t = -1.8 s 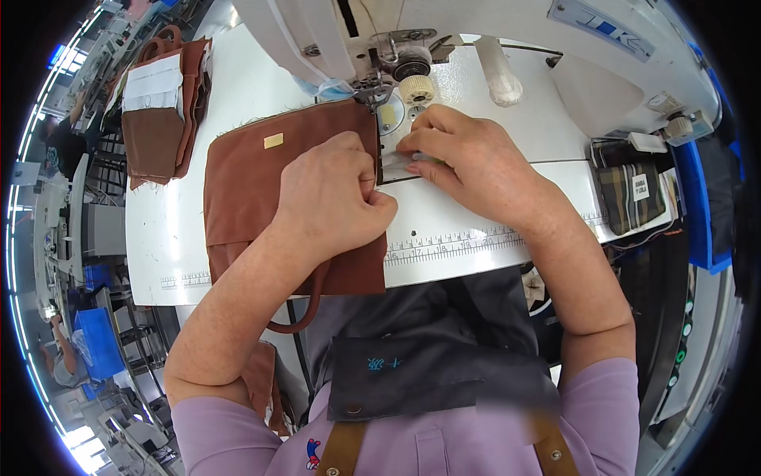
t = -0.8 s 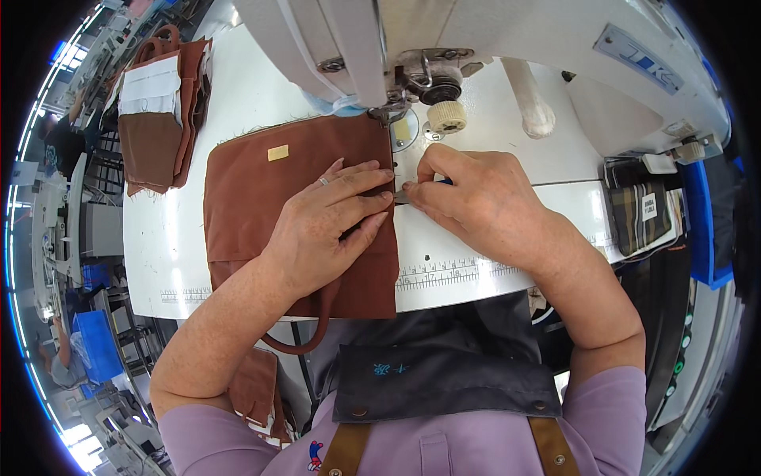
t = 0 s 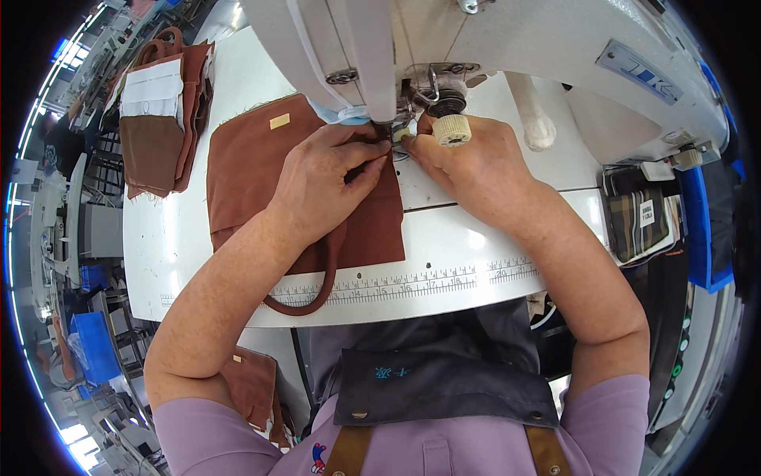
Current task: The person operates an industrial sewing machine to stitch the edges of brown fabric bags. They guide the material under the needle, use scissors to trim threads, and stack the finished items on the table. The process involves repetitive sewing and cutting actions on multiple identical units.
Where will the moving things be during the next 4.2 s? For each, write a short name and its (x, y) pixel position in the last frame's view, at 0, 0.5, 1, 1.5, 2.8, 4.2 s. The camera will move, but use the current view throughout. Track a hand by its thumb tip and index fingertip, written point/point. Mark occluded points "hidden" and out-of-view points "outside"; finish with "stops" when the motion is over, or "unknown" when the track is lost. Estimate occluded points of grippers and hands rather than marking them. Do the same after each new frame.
brown fabric bag panel with handle: (297, 188) (299, 186) (300, 182) (301, 171) (314, 185) (297, 166)
thread snips: (407, 150) (432, 175) (423, 181) (433, 174) (408, 217) (415, 166)
left hand: (374, 162)/(382, 147) (378, 198)/(380, 149) (373, 186)/(377, 148) (369, 178)/(380, 163) (366, 180)/(379, 168) (390, 228)/(386, 170)
right hand: (420, 156)/(423, 146) (426, 168)/(405, 142) (426, 176)/(411, 151) (429, 178)/(431, 151) (411, 213)/(411, 195) (428, 177)/(429, 160)

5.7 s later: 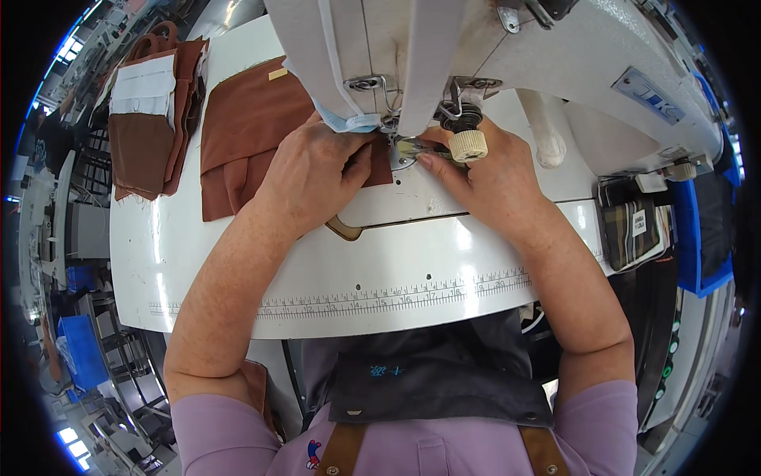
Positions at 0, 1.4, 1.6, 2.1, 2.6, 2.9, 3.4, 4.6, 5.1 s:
brown fabric bag panel with handle: (291, 137) (278, 251) (272, 248) (147, 366) (194, 373) (237, 374) (232, 370) (231, 380) (231, 380)
thread snips: (422, 148) (452, 138) (454, 141) (460, 136) (481, 123) (479, 129) (468, 151) (399, 173) (402, 171)
stack of brown bag panels: (155, 115) (155, 115) (155, 115) (155, 115) (155, 115) (155, 115) (155, 115) (155, 115) (124, 125)
left hand: (362, 150)/(371, 131) (271, 378)/(233, 362) (227, 373)/(212, 361) (105, 407)/(112, 396) (160, 411)/(170, 407) (209, 416)/(216, 413) (208, 424)/(211, 426) (157, 101)/(140, 88) (157, 92)/(133, 89)
right hand: (427, 161)/(439, 142) (436, 146)/(435, 126) (438, 147)/(437, 129) (453, 140)/(446, 122) (468, 123)/(461, 108) (465, 129)/(457, 111) (447, 158)/(438, 137) (403, 188)/(408, 160) (404, 186)/(411, 156)

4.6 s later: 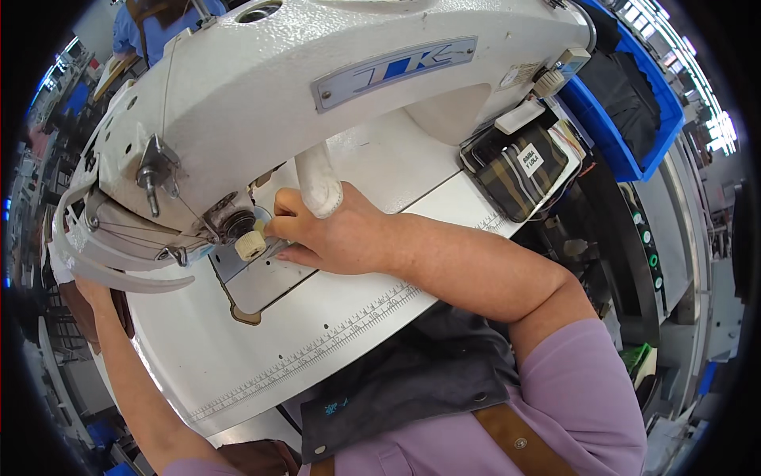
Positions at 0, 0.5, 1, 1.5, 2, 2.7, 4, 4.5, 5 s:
brown fabric bag panel with handle: hidden hidden hidden hidden hidden (84, 279) (214, 340) stops
thread snips: (278, 246) (278, 245) (282, 243) (280, 242) (290, 254) hidden (328, 338) (275, 313) (279, 312)
stack of brown bag panels: (81, 297) (77, 290) (80, 280) (87, 273) (82, 274) (91, 287) (100, 292) stops
left hand: (92, 250)/(75, 244) (89, 243)/(70, 247) (103, 247)/(79, 244) (57, 273)/(68, 266) (55, 286)/(65, 275) (56, 274)/(64, 268) (140, 339)/(135, 329) (140, 343)/(129, 331) (138, 334)/(128, 322)
right hand: (288, 257)/(280, 233) (286, 255)/(280, 229) (289, 255)/(280, 231) (288, 252)/(281, 230) (285, 255)/(280, 240) (137, 301)/(121, 282) (321, 317)/(289, 296) (282, 298)/(268, 286) (284, 296)/(275, 286)

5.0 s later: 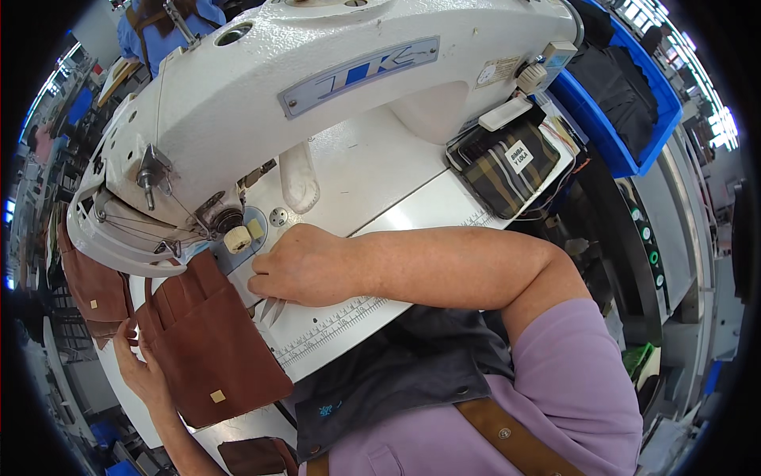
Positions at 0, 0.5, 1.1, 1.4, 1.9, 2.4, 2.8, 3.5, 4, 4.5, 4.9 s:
brown fabric bag panel with handle: (209, 342) (216, 338) (223, 349) (228, 346) (229, 346) (223, 336) (221, 334) (234, 343) (235, 343) (227, 335) (227, 340)
thread snips: (271, 309) (273, 309) (274, 308) (271, 301) (272, 298) (272, 292) (272, 282) (273, 277) (274, 274) (287, 248) (275, 253)
left hand: (138, 332)/(129, 321) (214, 313)/(201, 297) (239, 323)/(217, 317) (258, 319)/(231, 310) (255, 314)/(239, 307) (239, 283)/(225, 286) (247, 284)/(229, 279) (259, 296)/(246, 292) (260, 296)/(246, 294) (265, 287)/(249, 283) (260, 286)/(249, 283)
right hand: (275, 294)/(267, 284) (276, 297)/(272, 287) (277, 294)/(273, 285) (275, 285)/(273, 278) (275, 281)/(275, 274) (275, 274)/(275, 268) (282, 264)/(277, 257) (280, 260)/(276, 255) (281, 256)/(276, 252) (289, 257)/(279, 227) (284, 258)/(279, 238)

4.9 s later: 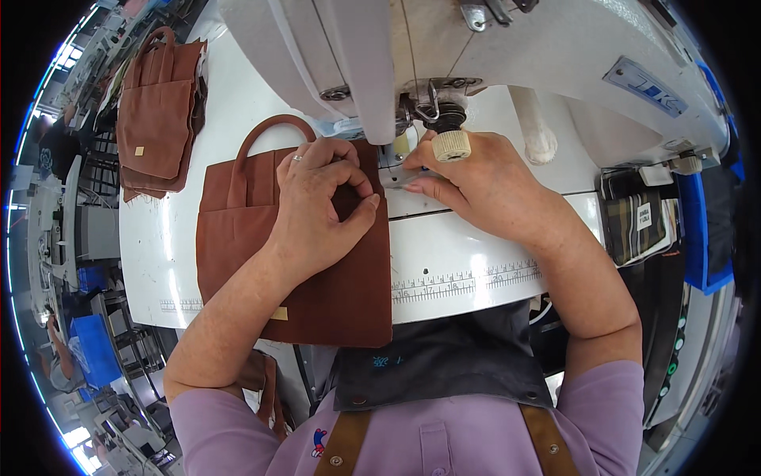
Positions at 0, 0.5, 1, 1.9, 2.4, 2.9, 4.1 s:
brown fabric bag panel with handle: (295, 246) (295, 245) (295, 238) (301, 224) (303, 210) (306, 214) (302, 205)
thread snips: (404, 177) (398, 185) (399, 178) (405, 155) (407, 143) hidden hidden
left hand: (363, 203)/(354, 196) (363, 200)/(353, 194) (364, 189)/(353, 180) (373, 198)/(374, 162) (374, 178)/(371, 141) (366, 172)/(362, 139) (368, 171)/(364, 136)
right hand: (412, 188)/(417, 165) (409, 199)/(419, 182) (410, 190)/(420, 175) (413, 165)/(423, 149) (413, 148)/(421, 131) (403, 147)/(418, 128) (410, 149)/(430, 126)

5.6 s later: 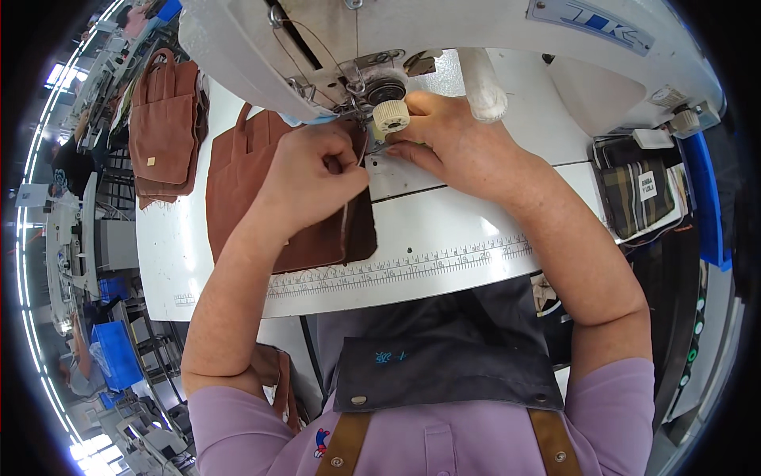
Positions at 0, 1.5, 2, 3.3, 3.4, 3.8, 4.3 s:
brown fabric bag panel with handle: (289, 194) (293, 191) (291, 192) (291, 168) (287, 181) stops
thread snips: (380, 148) (384, 152) (420, 188) (413, 160) (391, 170) (389, 181) (386, 188)
left hand: (352, 176)/(340, 176) (368, 203)/(369, 159) (371, 205)/(369, 160) (349, 216)/(364, 183) (344, 213)/(359, 183) (351, 208)/(355, 186) (350, 212)/(352, 186)
right hand: (400, 151)/(395, 134) (404, 156)/(409, 147) (408, 183)/(391, 158) (405, 151)/(402, 145) (401, 158)/(396, 150) (392, 177)/(390, 162) (388, 186)/(386, 166)

